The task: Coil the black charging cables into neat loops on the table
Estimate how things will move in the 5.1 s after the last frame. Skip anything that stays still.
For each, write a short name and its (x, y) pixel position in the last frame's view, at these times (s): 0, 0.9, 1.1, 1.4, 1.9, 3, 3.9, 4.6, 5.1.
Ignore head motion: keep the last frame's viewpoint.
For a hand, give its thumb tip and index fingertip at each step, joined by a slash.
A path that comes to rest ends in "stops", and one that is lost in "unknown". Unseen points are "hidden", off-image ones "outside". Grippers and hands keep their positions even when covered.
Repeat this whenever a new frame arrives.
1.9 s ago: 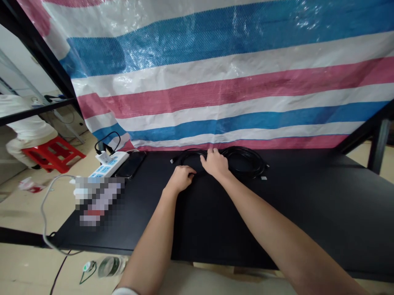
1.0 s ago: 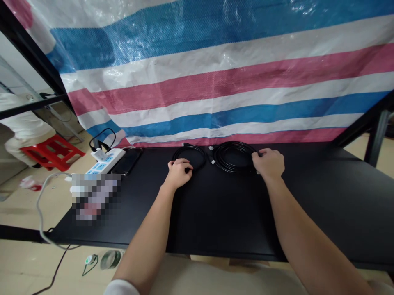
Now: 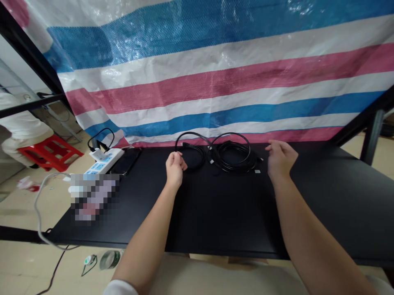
black charging cable: (214, 147) (206, 149) (209, 148) (209, 148) (209, 148) (213, 145) (202, 155) (191, 153) (186, 156)
left hand: (179, 149)/(179, 156) (161, 151)/(162, 155) (155, 153)/(157, 155) (154, 153)/(154, 156) (154, 153)/(155, 155) (168, 150)/(170, 155) (181, 156)/(181, 162) (175, 154)/(171, 155) (180, 162)/(177, 157)
right hand: (268, 140)/(262, 143) (256, 154)/(255, 157) (260, 147)/(263, 148) (263, 148)/(267, 146) (239, 153)/(256, 144) (237, 153)/(245, 153) (208, 157)/(217, 164) (204, 151)/(204, 159) (197, 156)/(197, 153)

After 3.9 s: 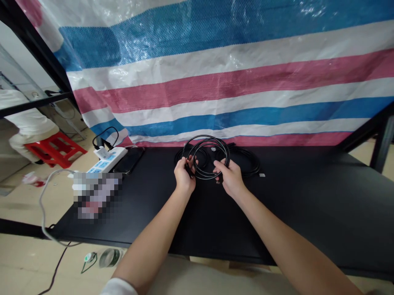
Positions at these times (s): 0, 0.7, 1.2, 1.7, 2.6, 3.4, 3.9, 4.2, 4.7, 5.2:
black charging cable: (207, 157) (195, 154) (189, 157) (186, 157) (192, 157) stops
black charging cable: (242, 161) (242, 161) (242, 161) (242, 161) (238, 160) (238, 158) (227, 155) (223, 151) (217, 149) (224, 149)
left hand: (185, 157)/(185, 162) (179, 154)/(175, 155) (184, 163)/(181, 157) (195, 173)/(201, 170) (198, 169)/(201, 168) (213, 168)/(211, 161) (196, 158)/(191, 156) (183, 153)/(182, 163) (167, 145)/(170, 162) (153, 146)/(161, 152)
right hand: (212, 159)/(222, 166) (208, 152)/(208, 160) (201, 157)/(200, 155) (201, 154)/(199, 153) (253, 160)/(255, 162) (260, 154)/(260, 152) (249, 151)/(248, 152) (270, 150)/(267, 153) (254, 161)/(255, 162) (311, 141)/(295, 153)

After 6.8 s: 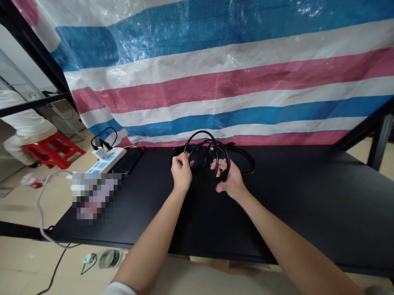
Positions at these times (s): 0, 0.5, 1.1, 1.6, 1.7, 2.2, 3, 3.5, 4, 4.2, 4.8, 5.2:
black charging cable: (208, 153) (216, 159) (191, 153) (187, 156) (186, 156) (187, 158) (191, 158) stops
black charging cable: (238, 161) (238, 161) (238, 161) (238, 161) (238, 161) (238, 161) (239, 161) (241, 153) (235, 157) (225, 154) (212, 153) (217, 157)
left hand: (184, 151)/(183, 160) (195, 153)/(195, 158) (176, 150)/(171, 151) (186, 164)/(182, 156) (194, 167)/(193, 161) (195, 171)/(201, 170) (186, 160)/(190, 161) (202, 165)/(198, 155) (210, 164)/(210, 165) (180, 146)/(180, 166) (151, 147)/(160, 165) (154, 146)/(161, 164)
right hand: (217, 190)/(222, 170) (239, 147)/(241, 164) (205, 150)/(206, 156) (202, 155)/(204, 153) (202, 155)/(205, 149) (231, 155)/(228, 154) (255, 166)/(257, 166) (262, 144)/(264, 155) (251, 148)/(249, 154) (262, 139)/(254, 149) (253, 162)/(256, 161) (272, 148)/(261, 152)

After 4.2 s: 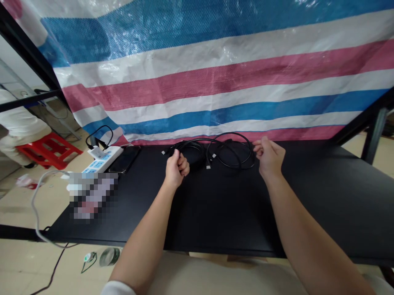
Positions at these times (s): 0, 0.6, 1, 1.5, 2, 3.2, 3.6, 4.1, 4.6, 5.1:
black charging cable: (222, 151) (209, 150) (214, 154) (215, 158) (209, 145) (206, 146) (210, 147) (209, 159) (199, 154) (186, 149)
left hand: (176, 143)/(177, 163) (147, 145)/(157, 163) (150, 144)/(157, 162) (154, 144)/(157, 164) (134, 149)/(142, 163) (155, 145)/(159, 159) (168, 143)/(169, 161) (186, 147)/(185, 161) (177, 150)/(177, 145) (176, 155)/(171, 147)
right hand: (258, 134)/(251, 145) (250, 158)/(252, 157) (268, 143)/(257, 147) (233, 161)/(227, 157) (268, 139)/(269, 146) (233, 150)/(245, 153) (232, 144)/(241, 151) (250, 148)/(229, 162) (211, 150)/(213, 156) (195, 143)/(195, 147)

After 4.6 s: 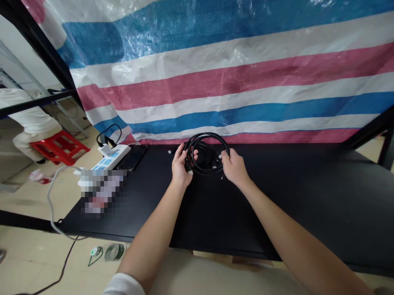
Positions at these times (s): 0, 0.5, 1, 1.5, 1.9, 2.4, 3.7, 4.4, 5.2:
black charging cable: hidden hidden hidden (215, 159) (239, 156) hidden hidden hidden hidden
black charging cable: hidden hidden hidden (215, 158) (239, 155) hidden hidden hidden hidden
black charging cable: hidden hidden hidden (215, 157) (240, 154) hidden (245, 154) stops
black charging cable: (207, 153) (193, 149) (191, 153) (215, 156) (240, 152) (241, 152) (239, 149) (222, 148) (213, 150)
left hand: (185, 149)/(184, 144) (183, 154)/(178, 146) (179, 157)/(177, 153) (174, 157)/(173, 156) (175, 158)/(175, 157) (177, 157)/(176, 157) (206, 158)/(204, 161) (170, 149)/(171, 156) (154, 151)/(158, 157)
right hand: (218, 150)/(220, 156) (201, 143)/(202, 147) (190, 168)/(195, 160) (216, 175)/(224, 169) (238, 169)/(249, 165) (256, 149)/(253, 146) (266, 150)/(264, 146) (259, 155)/(260, 156) (278, 149)/(283, 147)

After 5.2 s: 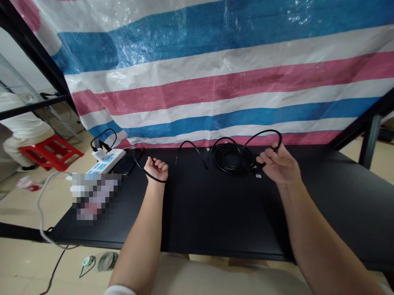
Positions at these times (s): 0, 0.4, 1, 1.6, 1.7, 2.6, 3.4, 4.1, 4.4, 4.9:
black charging cable: (206, 153) (201, 153) (210, 153) (214, 160) (213, 160) (204, 169) (192, 169) (186, 158) stops
left hand: (150, 155)/(153, 161) (149, 154)/(152, 160) (170, 149)/(171, 160) (183, 151)/(180, 171) (188, 153)/(185, 172) (189, 165)/(189, 154) (201, 186)/(202, 185) (197, 170)/(199, 170) (194, 171)/(178, 159) (192, 170)/(179, 160)
right hand: (266, 152)/(271, 150) (231, 160)/(249, 152) (244, 154)/(240, 163) (236, 150)/(231, 159) (237, 151)/(231, 164) (213, 169)/(215, 169) (206, 174)/(203, 171) (250, 152)/(248, 157) (253, 154)/(252, 154) (250, 156)/(252, 159)

